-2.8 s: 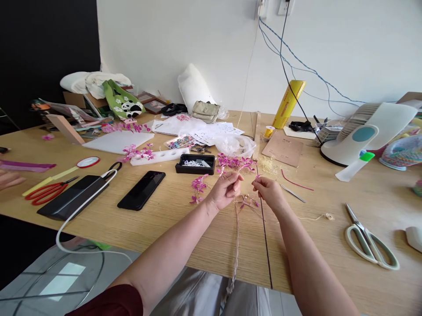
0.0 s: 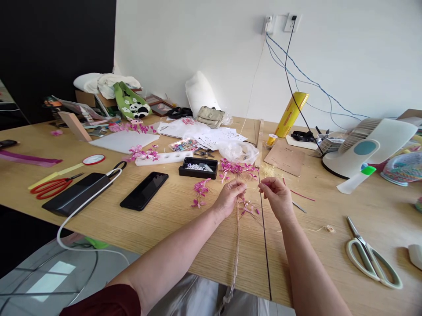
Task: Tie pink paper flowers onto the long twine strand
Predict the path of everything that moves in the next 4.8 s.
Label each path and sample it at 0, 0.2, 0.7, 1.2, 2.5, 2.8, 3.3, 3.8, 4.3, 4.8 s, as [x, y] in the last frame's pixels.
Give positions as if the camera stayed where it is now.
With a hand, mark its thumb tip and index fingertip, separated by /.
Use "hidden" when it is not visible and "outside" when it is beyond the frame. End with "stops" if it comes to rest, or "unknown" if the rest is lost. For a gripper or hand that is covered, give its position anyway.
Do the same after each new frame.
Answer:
left hand: [247, 185]/[244, 188] [247, 185]/[243, 189] [245, 183]/[244, 183] [253, 192]/[255, 195] [252, 192]/[252, 196] [251, 192]/[255, 192] [251, 193]/[252, 195] [251, 193]/[252, 195] [251, 189]/[252, 196] [247, 185]/[246, 191]
right hand: [260, 184]/[262, 184] [258, 186]/[259, 186] [258, 188]/[259, 187] [258, 190]/[260, 189] [257, 187]/[257, 191] [257, 187]/[258, 190] [254, 187]/[255, 191] [258, 185]/[258, 189] [262, 183]/[262, 186] [254, 189]/[252, 190]

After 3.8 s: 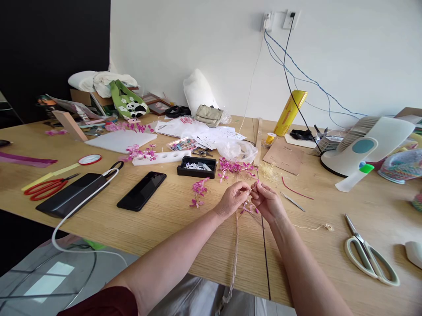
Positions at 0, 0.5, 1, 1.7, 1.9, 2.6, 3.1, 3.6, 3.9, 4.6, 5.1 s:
left hand: [250, 192]/[251, 194] [250, 188]/[251, 195] [246, 184]/[245, 190] [234, 176]/[234, 180] [231, 174]/[232, 178] [232, 173]/[230, 180] [244, 184]/[243, 183] [246, 190]/[250, 192] [246, 189]/[249, 191] [247, 190]/[241, 189] [244, 189]/[236, 187]
right hand: [257, 184]/[257, 188] [261, 183]/[261, 185] [253, 188]/[251, 189] [252, 186]/[254, 191] [252, 187]/[253, 189] [245, 193]/[247, 196] [252, 185]/[253, 191] [251, 193]/[252, 193] [257, 189]/[256, 190] [256, 190]/[253, 189] [253, 191]/[253, 191]

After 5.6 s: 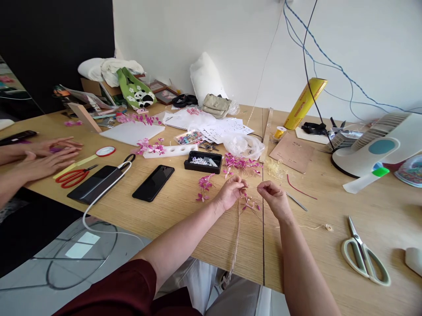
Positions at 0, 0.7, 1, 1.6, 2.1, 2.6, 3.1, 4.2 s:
left hand: [244, 186]/[239, 184] [245, 181]/[241, 182] [246, 182]/[243, 182] [253, 190]/[254, 186] [249, 185]/[249, 185] [250, 185]/[250, 186] [249, 183]/[250, 184] [251, 190]/[256, 185]
right hand: [258, 188]/[259, 190] [259, 189]/[258, 189] [260, 189]/[260, 189] [260, 186]/[259, 186] [259, 185]/[262, 176] [252, 187]/[254, 188] stops

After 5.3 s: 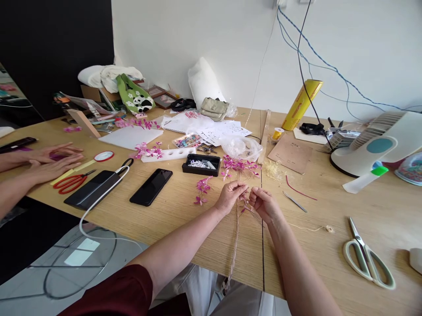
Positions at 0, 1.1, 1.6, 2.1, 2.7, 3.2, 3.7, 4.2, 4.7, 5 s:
left hand: [248, 186]/[248, 189] [250, 192]/[251, 193] [252, 193]/[250, 193] [241, 183]/[239, 184] [248, 190]/[249, 193] [245, 189]/[245, 195] [247, 190]/[247, 191] [246, 189]/[247, 191] [244, 187]/[243, 193] [244, 186]/[242, 191]

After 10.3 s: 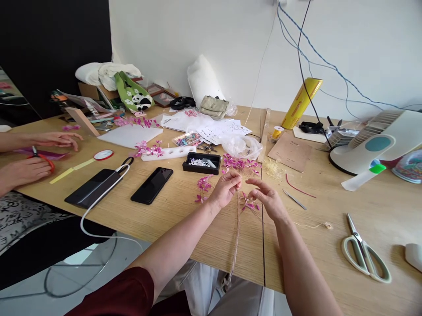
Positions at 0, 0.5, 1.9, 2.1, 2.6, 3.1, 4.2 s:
long braided twine strand: [238, 219] [238, 219] [235, 233] [234, 217] [230, 199] stops
left hand: [241, 179]/[239, 178] [241, 180]/[241, 180] [241, 178]/[256, 180] [229, 175]/[241, 177] [208, 171]/[213, 173] [201, 164]/[204, 163] [199, 190]/[199, 195]
right hand: [252, 190]/[249, 181] [247, 188]/[247, 187] [259, 188]/[257, 192] [272, 173]/[276, 179] [278, 160]/[278, 162] [284, 152]/[282, 156] [204, 196]/[206, 202]

